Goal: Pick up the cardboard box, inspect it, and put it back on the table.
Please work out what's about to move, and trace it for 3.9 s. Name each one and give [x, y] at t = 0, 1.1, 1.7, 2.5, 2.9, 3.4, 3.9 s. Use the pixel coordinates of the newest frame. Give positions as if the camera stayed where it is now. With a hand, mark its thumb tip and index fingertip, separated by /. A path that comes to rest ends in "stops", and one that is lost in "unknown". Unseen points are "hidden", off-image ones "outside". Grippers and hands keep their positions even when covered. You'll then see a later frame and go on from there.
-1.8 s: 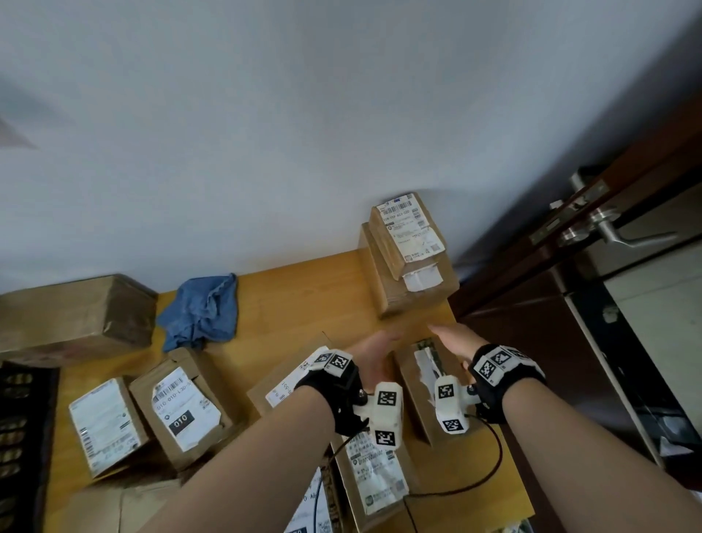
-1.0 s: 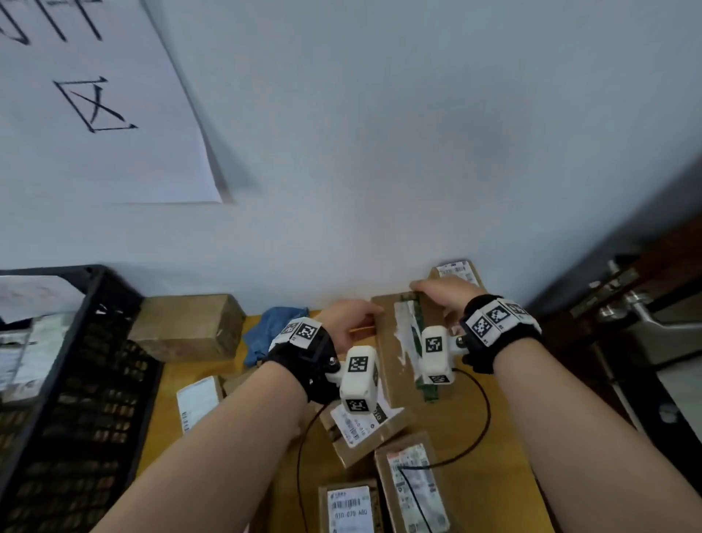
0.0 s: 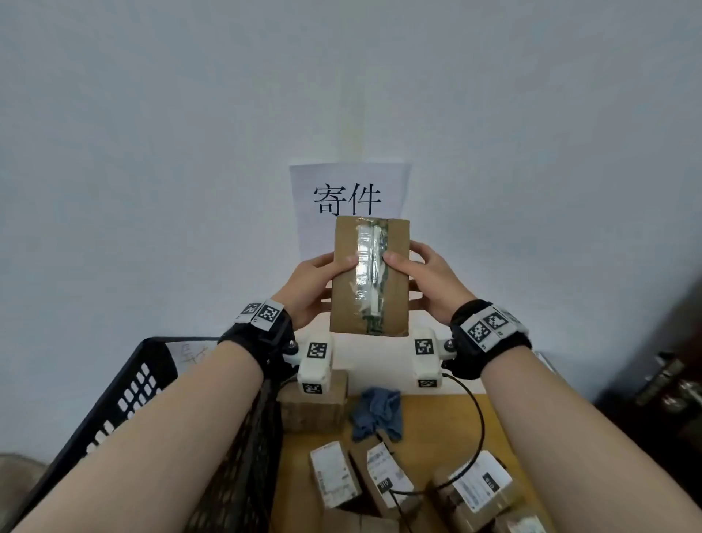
cardboard box with green tape and torn label: [371, 275] [364, 189] [363, 187] [375, 184] [354, 176] [368, 172] [362, 186]
left hand: [356, 258]/[354, 259] [333, 160]/[337, 152] [358, 171]/[331, 164] [359, 169]/[327, 146] [364, 172]/[312, 149] [334, 146]/[340, 143] [319, 136]/[339, 148]
right hand: [384, 255]/[399, 243] [399, 166]/[394, 164] [367, 176]/[405, 155] [415, 171]/[420, 161] [384, 167]/[397, 144] [420, 133]/[399, 139] [423, 130]/[392, 145]

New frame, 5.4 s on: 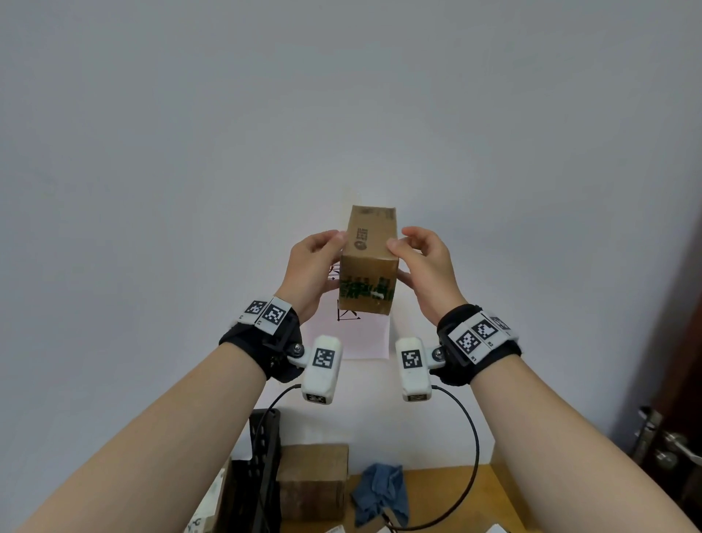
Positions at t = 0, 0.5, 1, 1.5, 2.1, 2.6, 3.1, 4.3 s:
cardboard box with green tape and torn label: [369, 259] [369, 248] [361, 253] [365, 244] [368, 237] [367, 240] [370, 232] [368, 238]
left hand: [342, 233]/[343, 236] [344, 242]/[346, 232] [334, 235]/[340, 233] [331, 212]/[340, 231] [344, 244]/[343, 224] [329, 217]/[345, 238] [344, 243]/[346, 232] [351, 248]/[353, 249]
right hand: [392, 239]/[399, 230] [383, 243]/[390, 223] [393, 236]/[391, 226] [392, 222]/[393, 232] [388, 253]/[390, 218] [409, 215]/[389, 225] [388, 245]/[388, 223] [392, 250]/[398, 239]

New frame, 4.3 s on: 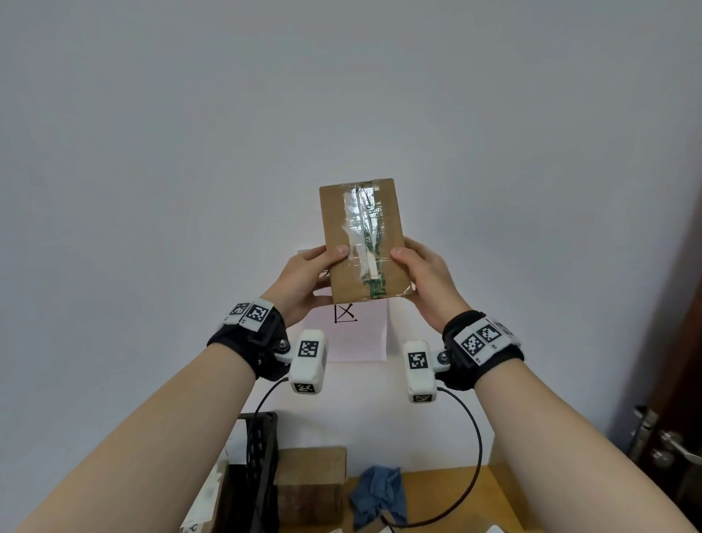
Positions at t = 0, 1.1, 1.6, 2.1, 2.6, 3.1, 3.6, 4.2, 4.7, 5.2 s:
cardboard box with green tape and torn label: [364, 241] [348, 256] [360, 248] [355, 258] [342, 248] [349, 241] [359, 254] [356, 249] [350, 257] [360, 261]
left hand: [348, 250]/[350, 251] [346, 261]/[332, 258] [334, 241]/[333, 246] [336, 247]/[338, 256] [329, 244]/[331, 255] [321, 242]/[320, 245] [350, 251]/[337, 246] [354, 247]/[333, 239] [344, 252]/[329, 248] [352, 253]/[328, 247]
right hand: [389, 252]/[394, 241] [354, 240]/[350, 241] [372, 242]/[387, 222] [367, 245]/[366, 228] [355, 232]/[354, 267] [397, 232]/[383, 225] [377, 231]/[368, 264] [376, 235]/[363, 254] [388, 235]/[377, 230] [391, 233]/[378, 227]

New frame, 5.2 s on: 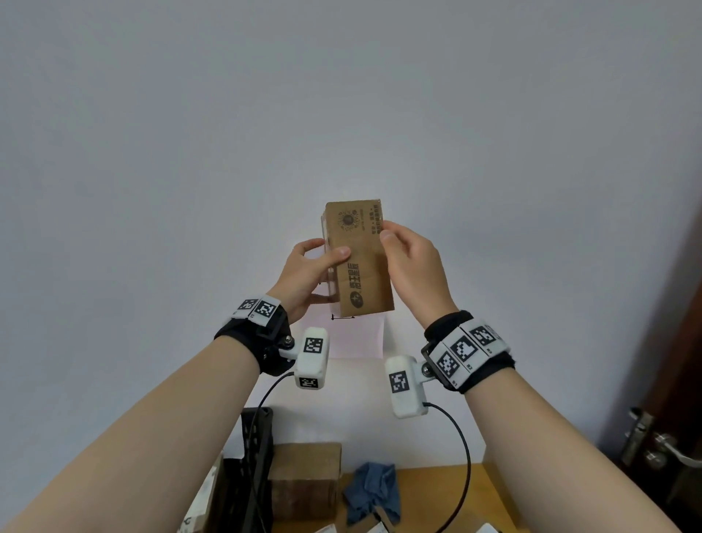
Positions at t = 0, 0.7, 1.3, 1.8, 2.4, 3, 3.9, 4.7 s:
cardboard box with green tape and torn label: [358, 258] [336, 270] [358, 264] [348, 266] [354, 280] [347, 270] [368, 276] [368, 277]
left hand: [349, 250]/[326, 243] [346, 260]/[316, 241] [333, 250]/[329, 248] [321, 230]/[337, 271] [340, 246]/[347, 262] [344, 262]/[342, 265] [368, 270]/[361, 265] [326, 240]/[346, 245]
right hand: [389, 231]/[376, 224] [357, 252]/[351, 277] [384, 240]/[377, 245] [371, 277]/[370, 253] [350, 272]/[378, 229] [353, 266]/[377, 246] [368, 276]/[404, 240] [380, 245]/[385, 258]

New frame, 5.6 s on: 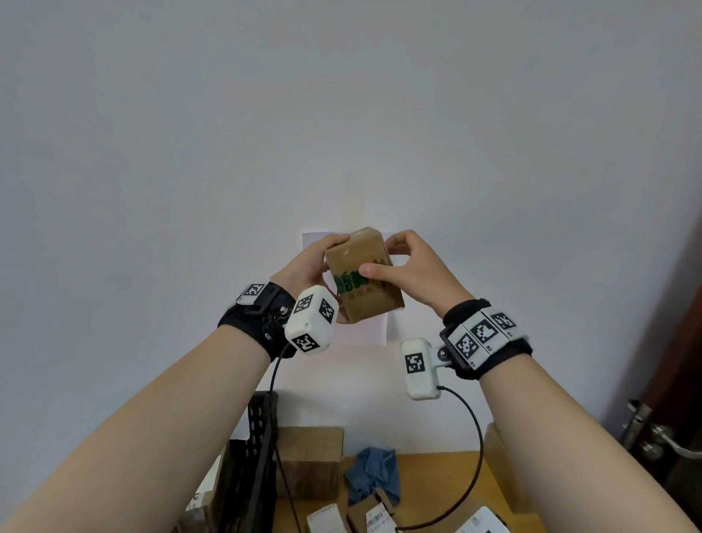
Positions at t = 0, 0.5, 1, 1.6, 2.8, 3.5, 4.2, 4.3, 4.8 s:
cardboard box with green tape and torn label: [363, 276] [363, 271] [366, 266] [381, 281] [366, 276] [378, 267] [377, 291] [382, 297] [403, 297]
left hand: [359, 240]/[358, 260] [359, 239]/[358, 253] [357, 246]/[354, 252] [382, 275]/[367, 258] [374, 246]/[345, 241] [368, 262]/[365, 255] [373, 281]/[358, 279] [373, 281]/[363, 285] [380, 290]/[377, 287]
right hand: [360, 268]/[383, 245] [363, 266]/[393, 228] [370, 254]/[388, 260] [380, 261]/[403, 249] [358, 272]/[388, 259] [384, 264]/[393, 252] [386, 286]/[387, 284] [393, 290]/[393, 289] [423, 297]/[424, 301]

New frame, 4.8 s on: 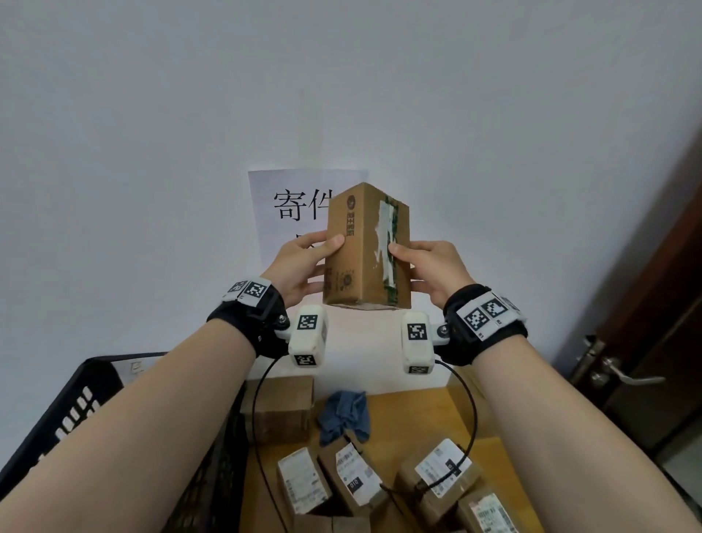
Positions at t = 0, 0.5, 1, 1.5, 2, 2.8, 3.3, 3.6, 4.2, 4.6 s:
cardboard box with green tape and torn label: [367, 247] [401, 263] [442, 323] [416, 375] [433, 399] [443, 402] stops
cardboard box with black tape and white 010 label: [439, 476] [439, 476] [439, 476] [439, 476] [439, 476] [439, 476] [429, 446] [416, 400] [338, 298] [291, 189]
left hand: [342, 240]/[338, 235] [376, 257]/[372, 255] [424, 303]/[428, 314] [416, 353]/[407, 362] [433, 379]/[429, 382] [408, 422]/[407, 425] [406, 431]/[394, 451] [383, 396]/[379, 406] [309, 278]/[305, 270] [275, 172]/[251, 159]
right hand: [390, 247]/[393, 250] [425, 250]/[422, 253] [475, 299]/[466, 306] [444, 352]/[440, 354] [450, 374]/[447, 382] [446, 409]/[443, 416] [424, 409]/[431, 421] [415, 372]/[421, 382] [356, 277]/[367, 301] [334, 198]/[330, 211]

